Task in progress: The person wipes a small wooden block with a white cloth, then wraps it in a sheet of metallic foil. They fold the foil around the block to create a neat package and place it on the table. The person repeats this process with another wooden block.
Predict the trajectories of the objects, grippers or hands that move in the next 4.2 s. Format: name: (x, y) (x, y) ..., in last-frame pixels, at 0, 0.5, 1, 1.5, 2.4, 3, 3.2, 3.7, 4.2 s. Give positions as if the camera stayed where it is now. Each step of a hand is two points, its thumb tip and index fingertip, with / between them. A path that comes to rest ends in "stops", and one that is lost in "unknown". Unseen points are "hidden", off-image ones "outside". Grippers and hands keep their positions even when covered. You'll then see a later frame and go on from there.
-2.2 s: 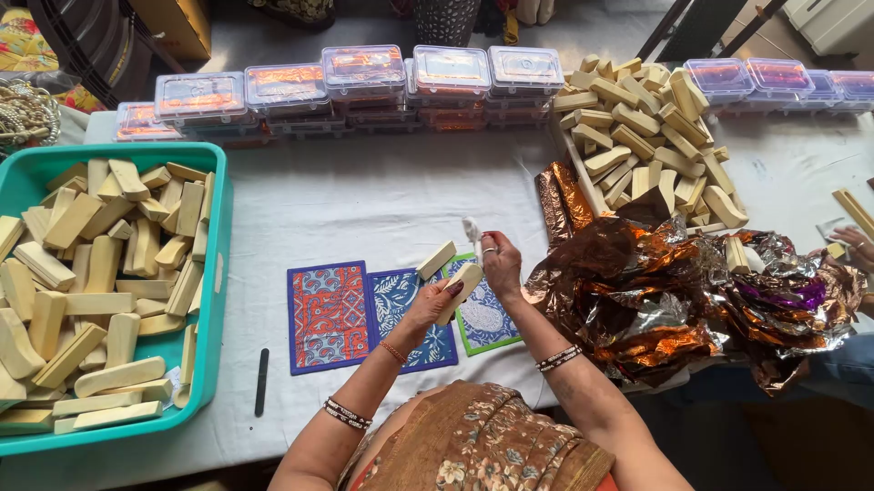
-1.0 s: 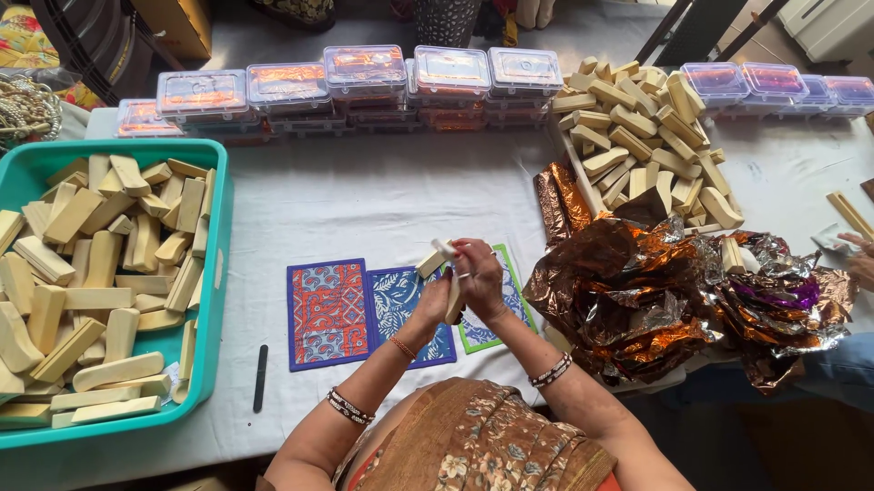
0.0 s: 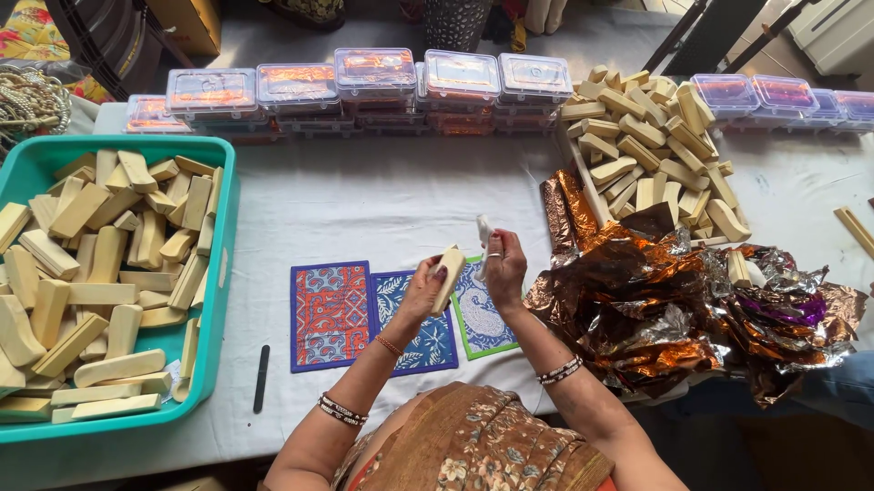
small pale wooden block: (447, 277) (464, 284) (457, 283) (451, 282) (464, 283) (472, 284) (463, 279) (472, 289) hidden
white wiping cloth: (485, 232) (479, 239) (439, 278) (475, 252) (433, 285) (481, 245) (496, 240) (470, 243) (445, 286)
left hand: (451, 268)/(456, 261) (475, 284)/(473, 274) (451, 278)/(462, 277) (445, 266)/(466, 282) (453, 283)/(457, 272) (473, 287)/(476, 292) (451, 275)/(464, 286) (463, 277)/(472, 296) (459, 288)/(466, 293)
right hand: (496, 235)/(487, 234) (494, 228)/(482, 237) (445, 277)/(442, 272) (492, 255)/(479, 246) (440, 283)/(436, 275) (493, 239)/(482, 247) (501, 241)/(495, 242) (487, 234)/(477, 237) (457, 279)/(452, 273)

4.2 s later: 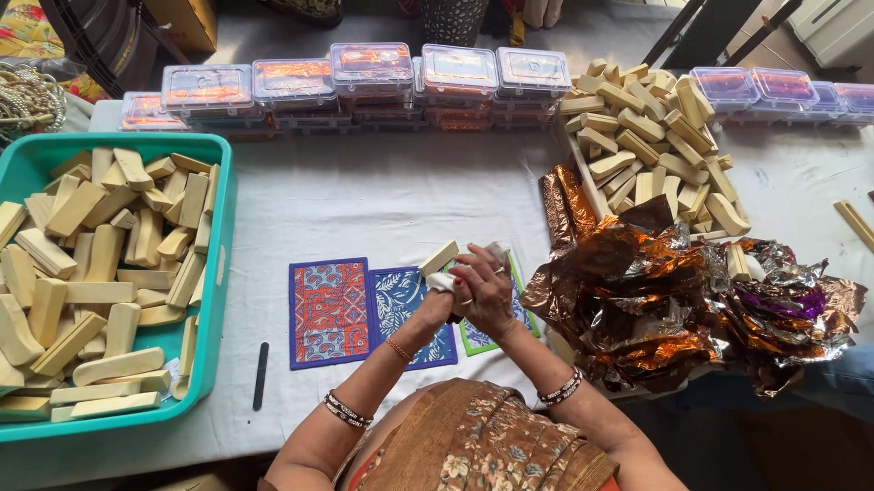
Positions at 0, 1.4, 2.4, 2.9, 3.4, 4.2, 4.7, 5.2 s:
small pale wooden block: hidden (464, 268) (451, 270) (445, 271) (463, 276) (460, 270) (461, 291) (458, 280)
white wiping cloth: (445, 282) (493, 239) (437, 279) (469, 259) (489, 236) (495, 242) (481, 261) (487, 243)
left hand: (459, 284)/(467, 290) (462, 272)/(470, 266) (454, 274)/(461, 268) (440, 259)/(451, 260) (460, 273)/(464, 271) (445, 263)/(458, 265) (454, 275)/(468, 285) (451, 272)/(465, 283)
right hand: (457, 276)/(452, 269) (513, 238)/(493, 243) (447, 274)/(441, 265) (482, 258)/(477, 251) (499, 236)/(488, 238) (513, 239)/(496, 238) (484, 256)/(481, 256) (492, 240)/(491, 241)

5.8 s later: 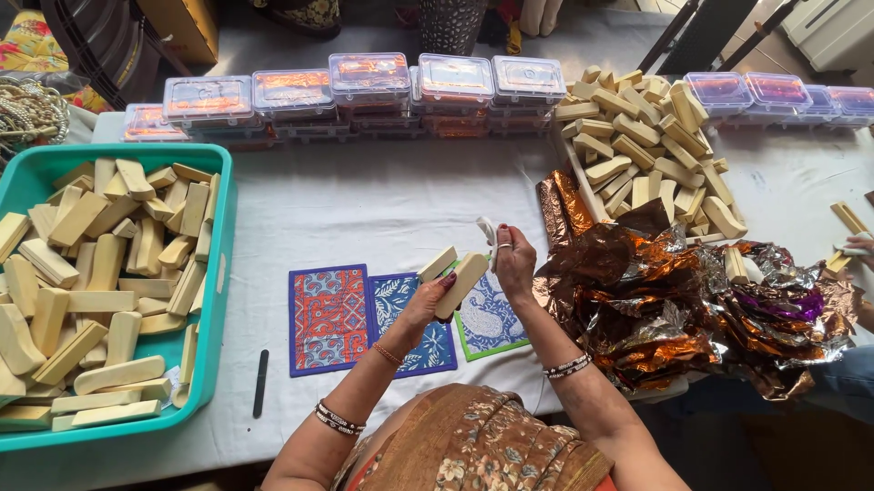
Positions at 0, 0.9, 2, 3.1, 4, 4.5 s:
small pale wooden block: (460, 285) hidden (453, 284) hidden (459, 302) (437, 303)
white wiping cloth: (488, 235) (438, 285) (471, 266) (462, 296) (476, 274) (481, 292)
left hand: (451, 274)/(463, 292) (445, 282)/(459, 282) (443, 270)/(462, 289) (455, 321)/(451, 283) (456, 306)/(458, 309) (429, 294)/(418, 289)
right hand: (504, 227)/(492, 235) (465, 271)/(464, 260) (473, 268)/(472, 253) (449, 306)/(446, 301) (486, 263)/(485, 273) (482, 307)/(490, 283)

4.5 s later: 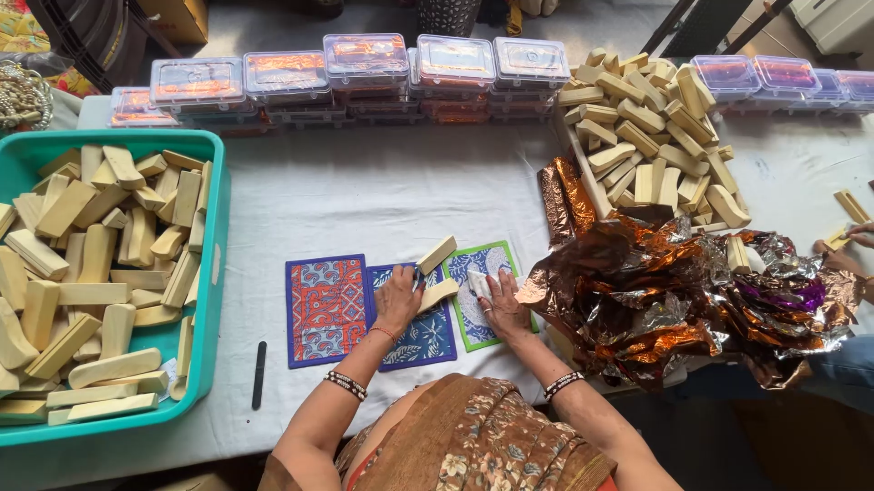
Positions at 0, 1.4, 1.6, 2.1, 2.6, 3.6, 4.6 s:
small pale wooden block: (436, 255) (466, 272) (465, 271) (462, 267) (441, 280) (418, 262) (399, 276)
white wiping cloth: (479, 284) (487, 246) (454, 266) (475, 263) (458, 279) (478, 270) (456, 263)
left hand: (426, 287)/(415, 281) (450, 281)/(457, 280) (451, 276)/(457, 277) (453, 278)/(458, 276) (452, 293)/(446, 274) (408, 265)/(401, 260) (427, 277)/(433, 288)
right hand: (480, 299)/(488, 275) (505, 237)/(494, 244) (475, 261)/(476, 251) (482, 253)/(468, 254) (447, 273)/(452, 290) (471, 267)/(485, 272) (466, 277)/(468, 264)

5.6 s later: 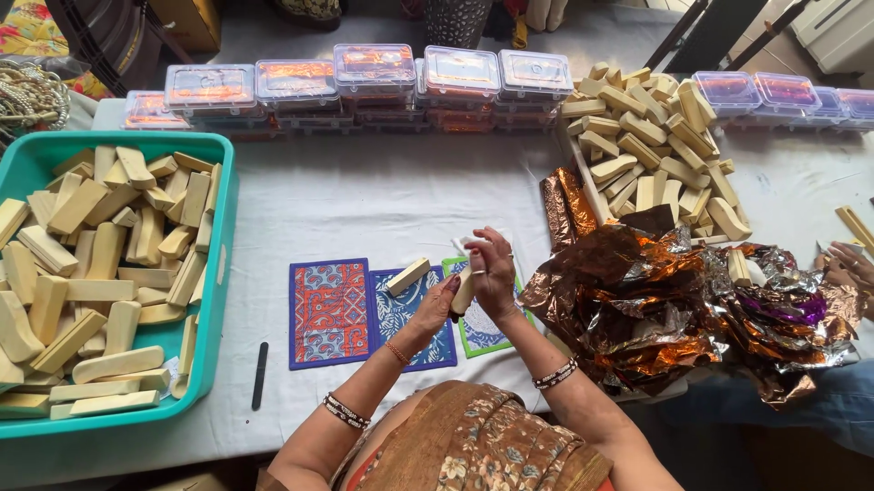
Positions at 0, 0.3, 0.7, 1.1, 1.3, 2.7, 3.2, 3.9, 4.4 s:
small pale wooden block: (463, 291) (446, 264) (444, 265) (453, 286) hidden (444, 285) (462, 294) (450, 296) (442, 297)
white wiping cloth: (466, 252) (464, 276) (469, 273) (486, 266) (445, 276) (480, 266) (477, 262) (452, 304) (482, 281)
left hand: (456, 278)/(469, 292) (447, 268)/(449, 256) (443, 284)/(428, 263) (446, 290)/(444, 296) (432, 283)/(444, 287) (445, 299)/(438, 293) (455, 290)/(457, 302) (446, 320)/(450, 279) (438, 315)/(428, 292)
right hand: (475, 251)/(468, 247) (477, 255)/(458, 251) (459, 281)/(454, 262) (468, 260)/(474, 262) (443, 296)/(441, 270) (464, 259)/(473, 259) (480, 251)/(473, 255) (435, 320)/(442, 312) (471, 289)/(469, 281)

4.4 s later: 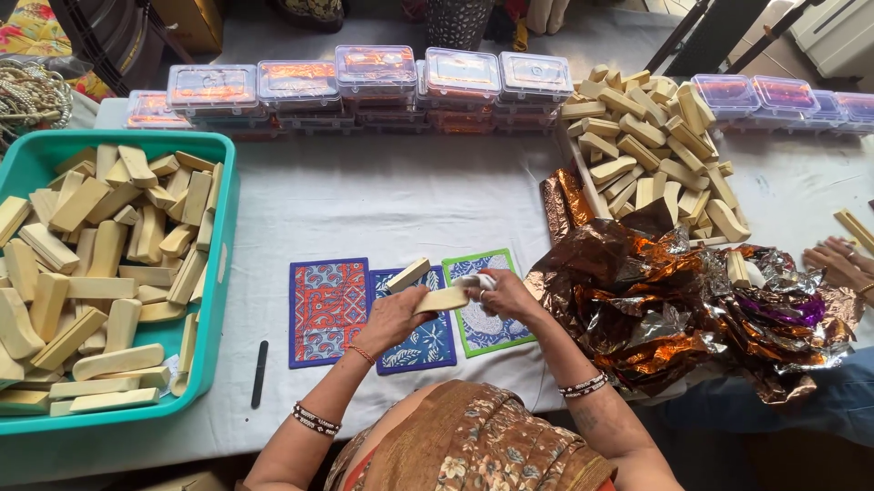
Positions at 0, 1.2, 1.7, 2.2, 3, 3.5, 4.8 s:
small pale wooden block: (441, 299) (453, 271) (437, 288) (423, 281) (461, 258) (480, 278) (475, 307)
small pale wooden block: (407, 274) (407, 274) (407, 274) (407, 274) (446, 256) (421, 264) (358, 254)
white wiping cloth: (481, 282) (472, 278) (463, 271) (477, 290) (517, 301) hidden (505, 301)
left hand: (436, 317)/(426, 293) (442, 302)/(440, 255) (449, 306)/(423, 297) (426, 299)/(410, 289) (450, 281)/(451, 287) (429, 282)/(415, 276) (196, 246)/(179, 238)
right hand: (470, 291)/(467, 283) (455, 280)/(457, 278) (446, 275)/(465, 257) (481, 296)/(487, 283) (463, 268)/(468, 255) (480, 271)/(474, 267) (473, 301)/(469, 303)

